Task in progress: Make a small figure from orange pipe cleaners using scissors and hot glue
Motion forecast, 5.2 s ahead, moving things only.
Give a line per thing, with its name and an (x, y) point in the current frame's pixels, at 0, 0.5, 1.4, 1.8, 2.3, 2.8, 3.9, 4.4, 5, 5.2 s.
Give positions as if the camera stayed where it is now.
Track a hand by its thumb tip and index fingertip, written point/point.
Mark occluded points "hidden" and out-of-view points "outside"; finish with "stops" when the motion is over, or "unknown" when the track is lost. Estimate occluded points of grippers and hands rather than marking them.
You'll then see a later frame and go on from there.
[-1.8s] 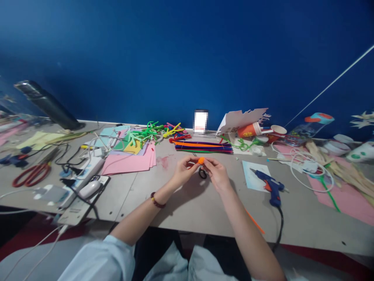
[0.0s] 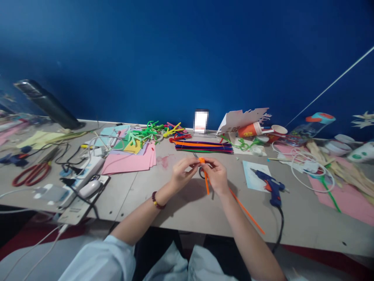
orange pipe cleaner figure: (203, 164) (202, 164) (202, 161) (202, 162) (202, 165) (200, 165) (198, 162) (199, 164) (196, 167) (196, 168)
right hand: (202, 163)/(202, 160) (201, 164)/(201, 160) (203, 164)/(201, 160) (203, 164)/(201, 160) (202, 164)/(203, 160) (202, 164)/(202, 160) (200, 165)/(201, 165) stops

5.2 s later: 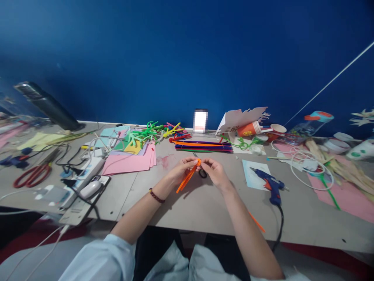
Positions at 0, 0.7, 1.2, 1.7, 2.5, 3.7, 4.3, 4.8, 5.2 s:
orange pipe cleaner figure: (196, 167) (196, 166) (197, 165) (196, 163) (199, 160) (192, 163) (193, 163) (194, 164) (196, 165)
blue hot glue gun: (272, 183) (272, 183) (272, 183) (272, 183) (272, 183) (272, 183) (272, 183) (263, 181) (253, 179)
left hand: (199, 162)/(199, 162) (199, 161)/(198, 160) (198, 159)/(199, 159) (199, 161)/(197, 156) (199, 163)/(199, 159) (193, 154)/(197, 155) (194, 155)/(194, 157) (196, 159)/(196, 157) (198, 162)/(198, 158)
right hand: (201, 163)/(201, 164) (203, 163)/(202, 163) (204, 160)/(204, 161) (205, 159)/(204, 157) (202, 162)/(201, 162) (266, 189)/(266, 186) (268, 196)/(278, 209) unknown

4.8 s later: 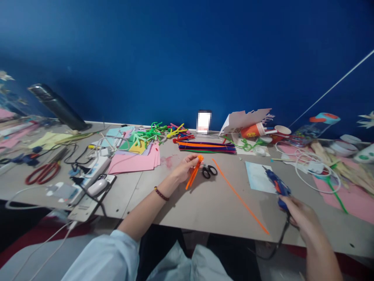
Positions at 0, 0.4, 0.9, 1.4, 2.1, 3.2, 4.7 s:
orange pipe cleaner figure: (198, 164) (200, 165) (199, 164) (200, 163) (200, 164) (200, 163) (206, 166)
blue hot glue gun: (267, 183) (258, 180) (242, 176) (231, 177) (228, 179) (229, 180) (232, 180)
left hand: (200, 159)/(200, 158) (202, 163)/(202, 159) (202, 161)/(200, 157) (202, 162)/(201, 158) (204, 164)/(202, 160) (202, 162)/(201, 159) (206, 168)/(205, 166)

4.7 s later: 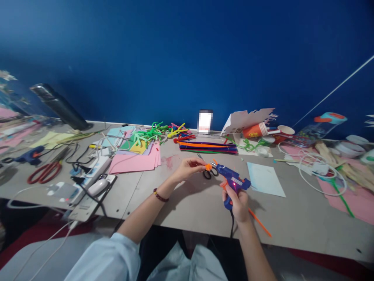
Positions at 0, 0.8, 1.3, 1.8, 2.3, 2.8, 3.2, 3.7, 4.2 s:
orange pipe cleaner figure: (207, 167) (201, 163) (200, 163) (200, 163) (200, 162) (199, 163) (201, 162) stops
blue hot glue gun: (233, 181) (262, 185) (283, 190) (278, 189) (280, 191) stops
long orange pipe cleaner: (251, 212) (251, 212) (251, 212) (251, 212) (251, 212) (217, 163) (252, 203) (260, 214) (253, 206)
left hand: (207, 169)/(206, 166) (202, 161)/(203, 158) (202, 161)/(202, 158) (202, 160)/(202, 157) (201, 161)/(201, 156) (203, 161)/(201, 157) (203, 162)/(202, 158) stops
right hand: (227, 185)/(222, 187) (270, 186)/(250, 189) (287, 188)/(279, 201) (281, 189)/(282, 205) (227, 162)/(228, 165) (217, 164)/(218, 165) (221, 162)/(219, 163) (211, 160)/(210, 160) (211, 162)/(211, 172)

